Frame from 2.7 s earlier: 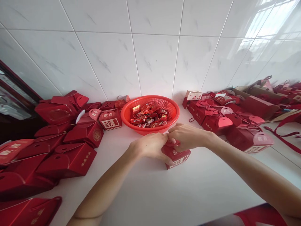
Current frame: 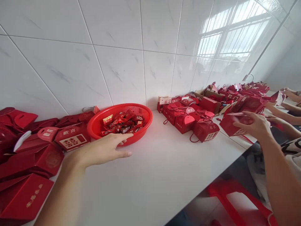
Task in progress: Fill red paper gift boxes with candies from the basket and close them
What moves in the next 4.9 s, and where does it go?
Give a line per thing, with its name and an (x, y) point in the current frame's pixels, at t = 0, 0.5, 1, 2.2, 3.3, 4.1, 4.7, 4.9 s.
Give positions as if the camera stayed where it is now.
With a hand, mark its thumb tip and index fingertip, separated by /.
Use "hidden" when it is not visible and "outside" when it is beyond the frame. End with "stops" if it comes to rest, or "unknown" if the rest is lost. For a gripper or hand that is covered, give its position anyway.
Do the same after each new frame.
red paper gift box: (235, 124) (252, 125) hidden hidden hidden hidden hidden hidden
red paper gift box: hidden hidden hidden hidden (114, 162) (140, 157) (135, 159) (131, 161)
left hand: (132, 151)/(130, 133) (133, 150)/(131, 133) (138, 147)/(140, 133) unknown

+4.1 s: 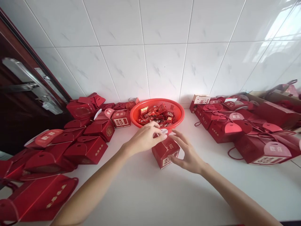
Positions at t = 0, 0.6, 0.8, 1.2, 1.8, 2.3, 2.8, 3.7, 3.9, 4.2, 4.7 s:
red paper gift box: (166, 150) (161, 151) (157, 150) (159, 149) (157, 154) stops
left hand: (167, 135)/(165, 137) (148, 155)/(160, 132) (147, 157)/(161, 130) (147, 158)/(160, 128) (145, 163)/(147, 141) (147, 152)/(153, 134) (149, 126)/(150, 120) (164, 117)/(162, 115) (166, 110)/(164, 109) (167, 109)/(166, 107) (162, 108)/(166, 110)
right hand: (169, 155)/(168, 137) (170, 164)/(173, 164) (163, 155)/(161, 159) (168, 156)/(169, 139) (166, 160)/(167, 142) (166, 147)/(166, 133) (169, 108)/(170, 112) (169, 111)/(168, 108) (167, 111)/(168, 107) (166, 111)/(170, 108) (168, 111)/(171, 110)

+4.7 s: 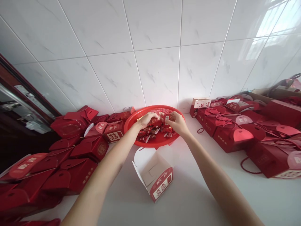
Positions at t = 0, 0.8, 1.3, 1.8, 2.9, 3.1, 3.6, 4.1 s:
left hand: (160, 117)/(164, 119) (156, 136)/(160, 136) (150, 145)/(156, 139) unknown

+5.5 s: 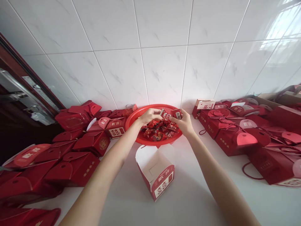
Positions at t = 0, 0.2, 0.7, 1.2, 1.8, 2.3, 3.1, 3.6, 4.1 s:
left hand: (164, 119)/(165, 117) (163, 120)/(165, 116) (167, 119)/(168, 117) (166, 118)/(166, 117) (166, 118)/(166, 120) (160, 132)/(158, 132) (164, 114)/(163, 113) (164, 110)/(162, 107) (162, 109)/(161, 107)

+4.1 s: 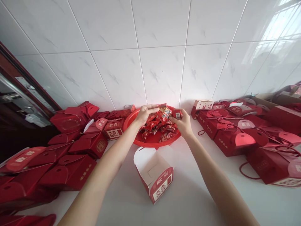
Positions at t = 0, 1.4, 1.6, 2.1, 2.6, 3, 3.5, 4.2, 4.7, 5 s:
left hand: (160, 110)/(159, 107) (160, 106)/(160, 108) (161, 107)/(161, 109) (161, 108)/(161, 111) (161, 107)/(160, 108) (163, 111)/(163, 110) (163, 112)/(163, 110) (163, 114)/(163, 116) (156, 126)/(159, 126) (155, 126)/(154, 123)

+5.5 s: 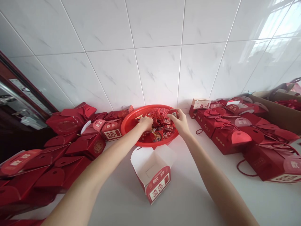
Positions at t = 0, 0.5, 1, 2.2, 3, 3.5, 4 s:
left hand: (154, 128)/(153, 124) (156, 124)/(154, 120) (151, 115)/(152, 119) (161, 126)/(162, 125) (154, 123)/(155, 126) (160, 134)/(165, 131) (163, 135)/(162, 133)

